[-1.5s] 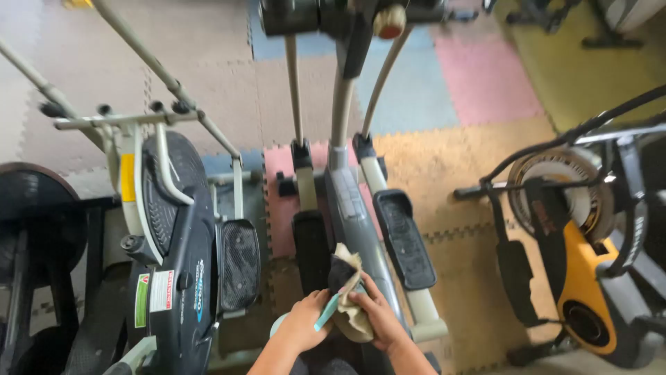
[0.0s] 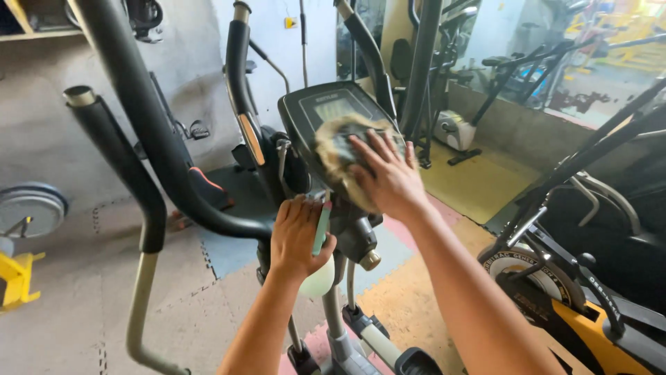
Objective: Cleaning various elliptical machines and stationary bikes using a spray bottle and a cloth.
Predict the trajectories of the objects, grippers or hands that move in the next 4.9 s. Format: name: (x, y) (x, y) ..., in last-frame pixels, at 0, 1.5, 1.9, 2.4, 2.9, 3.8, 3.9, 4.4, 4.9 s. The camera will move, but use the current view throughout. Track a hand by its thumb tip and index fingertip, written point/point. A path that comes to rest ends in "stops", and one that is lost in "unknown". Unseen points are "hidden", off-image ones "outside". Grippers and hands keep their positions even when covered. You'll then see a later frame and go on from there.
spray bottle with teal trigger head: (318, 260) (304, 253) (303, 246) (298, 249) (301, 256) stops
beige and dark grey cloth: (352, 156) (297, 153) (305, 99) (348, 126) (319, 154) (313, 158) (331, 170) (354, 209) (341, 226)
left hand: (327, 234)/(324, 204) (317, 233)/(300, 199) (315, 230)/(303, 197) (306, 227)/(303, 198) (313, 232)/(295, 202) (311, 234)/(295, 200) (314, 237)/(296, 200) (316, 239)/(297, 198) (315, 244)/(301, 198)
right hand: (355, 170)/(357, 135) (286, 172)/(278, 128) (289, 90)/(294, 66) (351, 128)/(372, 105) (299, 184)/(295, 146) (308, 174)/(288, 151) (325, 192)/(314, 166) (360, 211)/(353, 200) (329, 229)/(332, 220)

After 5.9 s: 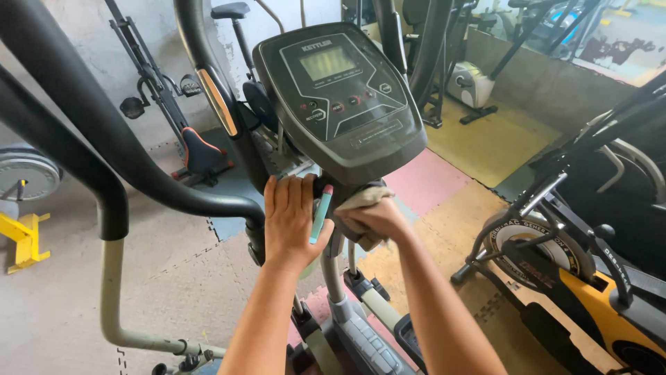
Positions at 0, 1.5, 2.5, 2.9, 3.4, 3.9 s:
spray bottle with teal trigger head: (314, 234) (310, 237) (257, 279) (213, 258) (195, 247) (180, 239)
beige and dark grey cloth: (363, 211) (362, 189) (290, 215) (248, 184) (258, 192) (208, 116)
left hand: (330, 219)/(309, 176) (322, 216)/(303, 178) (249, 241)/(238, 210) (214, 218)/(209, 181) (192, 213)/(191, 175) (171, 208)/(152, 178)
right hand: (343, 214)/(346, 206) (353, 202)/(345, 189) (301, 236)/(300, 217) (225, 216)/(241, 193) (260, 203)/(263, 178) (199, 144)/(206, 97)

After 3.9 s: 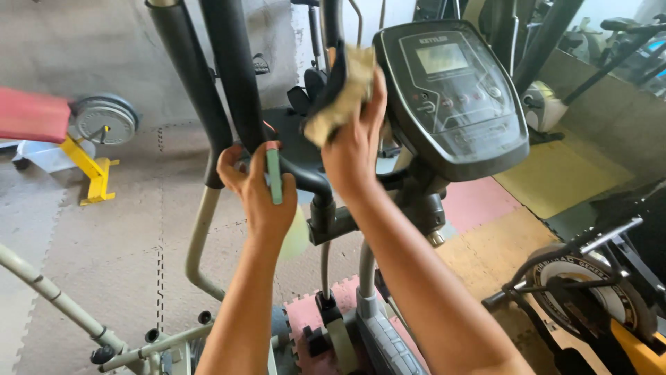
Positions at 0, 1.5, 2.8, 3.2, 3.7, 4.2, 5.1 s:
spray bottle with teal trigger head: (285, 208) (285, 195) (316, 241) (430, 265) (444, 265) (447, 264) (439, 260)
beige and dark grey cloth: (341, 94) outside (422, 225) (445, 202) (507, 170) (491, 98) (505, 52)
left hand: (281, 177)/(272, 145) (288, 175)/(283, 148) (317, 204)/(313, 179) (448, 241)/(450, 213) (457, 243)/(467, 225) (463, 243)/(460, 221) (454, 242)/(451, 221)
right hand: (320, 120)/(350, 75) outside (415, 245)/(412, 227) (422, 233)/(450, 198) (503, 172)/(485, 172) (487, 100)/(488, 94) (477, 65)/(521, 25)

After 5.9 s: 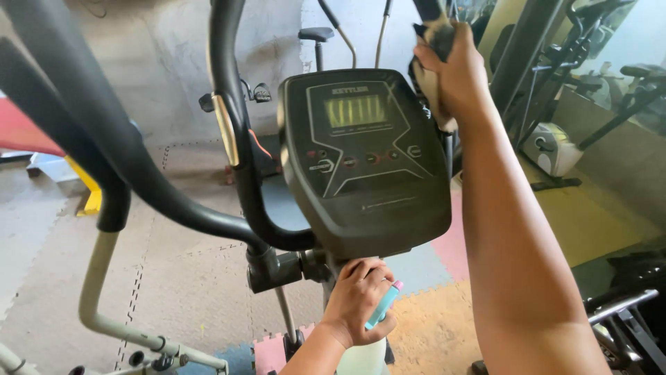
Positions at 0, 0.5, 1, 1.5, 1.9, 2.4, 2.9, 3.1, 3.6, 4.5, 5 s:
spray bottle with teal trigger head: (370, 335) (365, 345) (363, 356) outside outside outside outside outside outside (238, 326) (235, 325)
beige and dark grey cloth: (434, 57) (456, 155) (390, 258) (357, 301) (357, 330) outside outside outside (264, 350) (284, 262) (286, 250)
left hand: (388, 317)/(390, 291) (389, 324)/(393, 295) (388, 324)/(382, 299) outside/(364, 367) outside outside outside outside outside (251, 313)/(256, 283) (248, 310)/(254, 277)
right hand: (418, 46)/(448, 23) (447, 146)/(431, 147) (403, 229)/(412, 208) (328, 310)/(382, 266) (345, 328)/(379, 315) outside outside outside (277, 326)/(266, 328) (292, 292)/(294, 273) (286, 261)/(292, 234)

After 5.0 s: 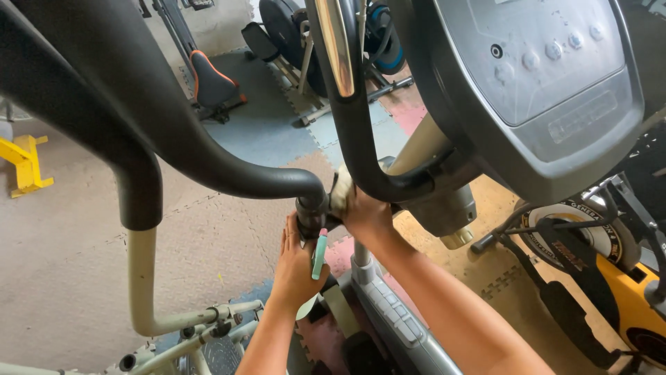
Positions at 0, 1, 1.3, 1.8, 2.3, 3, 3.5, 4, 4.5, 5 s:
spray bottle with teal trigger head: (313, 279) (293, 305) (298, 320) (306, 319) (324, 326) (366, 337) (330, 330) (341, 338) (350, 353) (369, 325)
beige and dark grey cloth: (342, 193) (332, 229) (330, 208) (319, 226) (391, 233) (410, 302) (353, 255) (376, 244) (485, 263) (407, 273)
left hand: (322, 263)/(322, 228) (302, 290)/(294, 264) (307, 303)/(298, 271) (315, 304)/(311, 279) (335, 314)/(336, 287) (386, 330)/(379, 309) (344, 306)/(339, 289) (356, 321)/(353, 295) (370, 340)/(368, 310) (387, 316)/(393, 279)
right hand: (344, 204)/(348, 174) (333, 253)/(324, 241) (303, 225)/(299, 206) (319, 249)/(311, 232) (394, 254)/(392, 252) (421, 284)/(414, 268) (370, 283)/(372, 258) (416, 262)/(389, 241) (499, 272)/(492, 248) (418, 248)/(410, 235)

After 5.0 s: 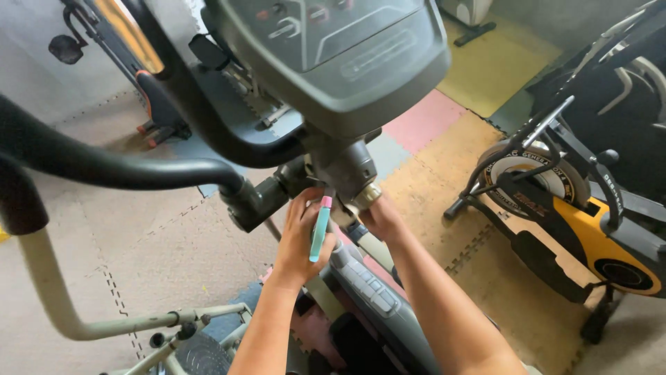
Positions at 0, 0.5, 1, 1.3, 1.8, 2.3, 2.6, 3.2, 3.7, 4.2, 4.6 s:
spray bottle with teal trigger head: (316, 245) (358, 209) (363, 197) (365, 197) (366, 188) (369, 189) (366, 193) (424, 267) outside outside outside
beige and dark grey cloth: (354, 209) (353, 146) (385, 149) (372, 118) (371, 152) (355, 149) (346, 147) (436, 216) (533, 329) outside outside
left hand: (330, 235)/(328, 202) (364, 189)/(363, 172) (370, 179)/(368, 161) (370, 182)/(365, 163) (370, 172)/(362, 156) (377, 177)/(362, 155) (373, 178)/(364, 156) (437, 265)/(434, 233) outside/(521, 342) outside outside
right hand: (357, 185)/(349, 176) (363, 172)/(353, 139) (396, 159)/(387, 132) (345, 143)/(333, 129) (377, 143)/(371, 127) (349, 124)/(351, 112) (340, 156)/(334, 140) (466, 226)/(443, 219) (565, 346)/(545, 335) outside outside

